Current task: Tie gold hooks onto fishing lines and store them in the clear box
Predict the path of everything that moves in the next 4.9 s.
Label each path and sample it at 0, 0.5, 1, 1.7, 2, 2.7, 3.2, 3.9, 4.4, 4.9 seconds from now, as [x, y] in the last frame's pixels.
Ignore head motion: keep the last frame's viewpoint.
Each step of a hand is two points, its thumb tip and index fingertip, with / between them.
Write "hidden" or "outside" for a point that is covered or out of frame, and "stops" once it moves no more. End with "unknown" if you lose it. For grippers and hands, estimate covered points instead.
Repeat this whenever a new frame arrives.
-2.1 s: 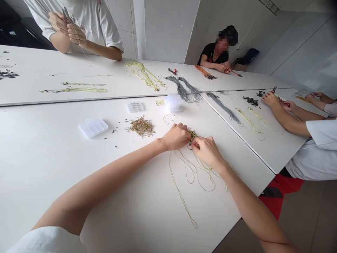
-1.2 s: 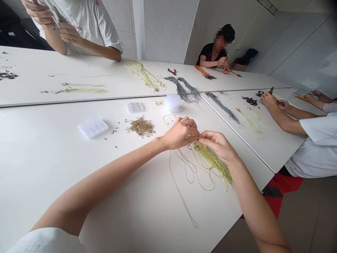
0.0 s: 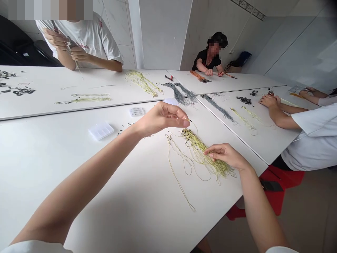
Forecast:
clear plastic compartment box: [101, 130] [101, 130] [101, 130] [101, 130] [106, 134] [120, 148] [141, 184] [143, 185] [142, 192] [129, 191]
single yellow-green fishing line: [202, 143] [197, 171] [176, 188] [174, 183] [174, 182] [168, 202] [168, 202] hidden hidden hidden
left hand: [189, 125]/[188, 126] [183, 164]/[186, 163] [163, 160]/[165, 160] [160, 156]/[158, 156] [119, 142]/[119, 133] [116, 168]/[106, 134] [136, 209]/[132, 174] [132, 208]/[143, 175] [131, 208]/[146, 184] [112, 169]/[118, 162]
right hand: [209, 155]/[205, 154] [209, 157]/[205, 151] [168, 170]/[171, 175] [166, 156]/[165, 158] [167, 154]/[166, 157] [146, 183]/[140, 167] [142, 213]/[131, 173] [138, 200]/[133, 174] [141, 202]/[133, 180] [142, 203]/[132, 194]

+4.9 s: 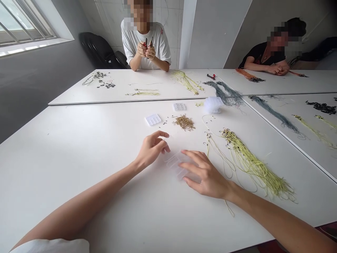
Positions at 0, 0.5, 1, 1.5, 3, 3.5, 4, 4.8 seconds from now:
clear plastic compartment box: [176, 164] [178, 163] [186, 165] stops
small gold hook: hidden hidden hidden hidden [183, 123] [193, 130] [203, 144] [203, 144]
left hand: [167, 143]/[170, 139] [181, 130]/[184, 130] [184, 126]/[184, 129] [181, 127]/[181, 129] [183, 124]/[183, 127] [192, 131]/[193, 131] [201, 145]/[202, 148] [201, 143]/[201, 148]
right hand: [187, 177]/[180, 167] [186, 176]/[177, 170] [209, 143]/[205, 141] [211, 142]/[208, 145] [209, 140]/[208, 138] [207, 142]/[206, 138] [204, 145]/[203, 139] [209, 143]/[203, 144]

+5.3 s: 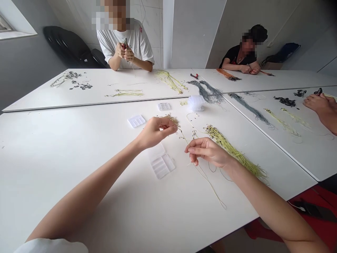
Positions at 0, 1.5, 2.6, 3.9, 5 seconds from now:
single yellow-green fishing line: [188, 146] [189, 169] [191, 175] [195, 181] [189, 167]
small gold hook: [178, 129] [188, 146] [189, 153] [188, 163] [189, 160]
left hand: [178, 128]/[176, 133] [186, 144]/[186, 149] [186, 155]/[188, 159] [185, 161]/[188, 167] [186, 160]/[188, 165]
right hand: [190, 151]/[187, 153] [192, 149]/[190, 152] [189, 158]/[192, 160] [191, 167]/[192, 167] [191, 163]/[193, 165]

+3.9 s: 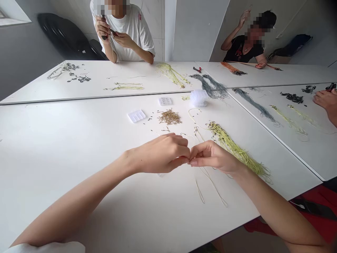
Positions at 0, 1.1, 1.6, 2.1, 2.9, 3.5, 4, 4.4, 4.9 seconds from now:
single yellow-green fishing line: [196, 180] [190, 165] [193, 171] [194, 173] [190, 172] [187, 172] [187, 168] [188, 172] [189, 153]
small gold hook: [189, 160] [190, 157] [193, 167] [194, 171] [191, 162] [189, 157] [188, 153] [188, 155] [191, 137]
left hand: [186, 159]/[189, 165] [187, 158]/[189, 163] [190, 166]/[193, 175] [189, 169]/[195, 178] [186, 167]/[186, 176] [183, 158]/[185, 164] [183, 155]/[187, 159] [184, 154]/[189, 160] [186, 140]/[193, 138]
right hand: [192, 165]/[193, 165] [193, 161]/[194, 163] [197, 172]/[203, 175] [199, 175]/[205, 177] [193, 174]/[199, 175] [191, 160]/[190, 162] [193, 156]/[192, 157] [192, 156]/[191, 160] [199, 144]/[197, 145]

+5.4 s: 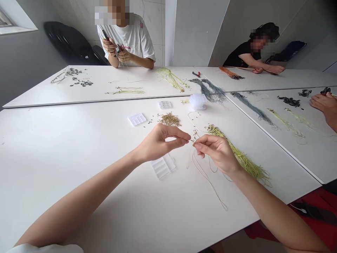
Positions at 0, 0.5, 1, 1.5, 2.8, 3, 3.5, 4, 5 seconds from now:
single yellow-green fishing line: [190, 155] [189, 160] [185, 172] [184, 165] [181, 155] [187, 150] [190, 151] [190, 144] [190, 143]
small gold hook: [192, 141] [193, 145] [192, 146] [190, 146] [189, 144] [190, 147] [190, 151] [189, 142] [186, 140]
left hand: [187, 143]/[193, 142] [191, 154]/[202, 156] [189, 146]/[194, 147] [188, 145]/[191, 145] [185, 142]/[188, 144] [188, 146]/[193, 144] [185, 148]/[187, 152] [187, 140]/[186, 146] [185, 139]/[185, 145]
right hand: [196, 146]/[196, 148] [197, 145]/[195, 145] [194, 148]/[192, 150] [194, 149]/[193, 150] [195, 148]/[193, 152] [194, 149]/[194, 153] [195, 149]/[195, 153] [190, 150]/[190, 153] [194, 151]/[190, 141]

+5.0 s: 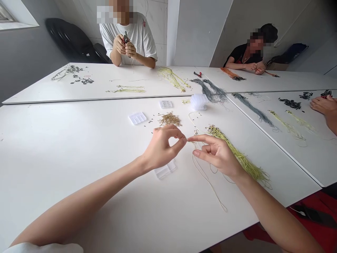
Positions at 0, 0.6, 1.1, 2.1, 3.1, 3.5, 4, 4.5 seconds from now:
single yellow-green fishing line: [191, 143] [190, 146] [190, 150] [192, 150] [192, 156] [189, 155] [188, 156] [188, 152]
small gold hook: [187, 140] [189, 145] [190, 148] [192, 146] hidden hidden hidden hidden
left hand: [186, 139]/[186, 145] [187, 142]/[187, 148] [188, 146]/[189, 153] [193, 148]/[190, 154] [191, 152]/[198, 154] [185, 154]/[198, 153] [187, 154]/[197, 155] [186, 155]/[197, 157]
right hand: [195, 151]/[191, 141] [195, 147]/[195, 149] [194, 149]/[194, 151] [198, 149]/[195, 145] [194, 155]/[193, 157] [192, 158]/[190, 160] stops

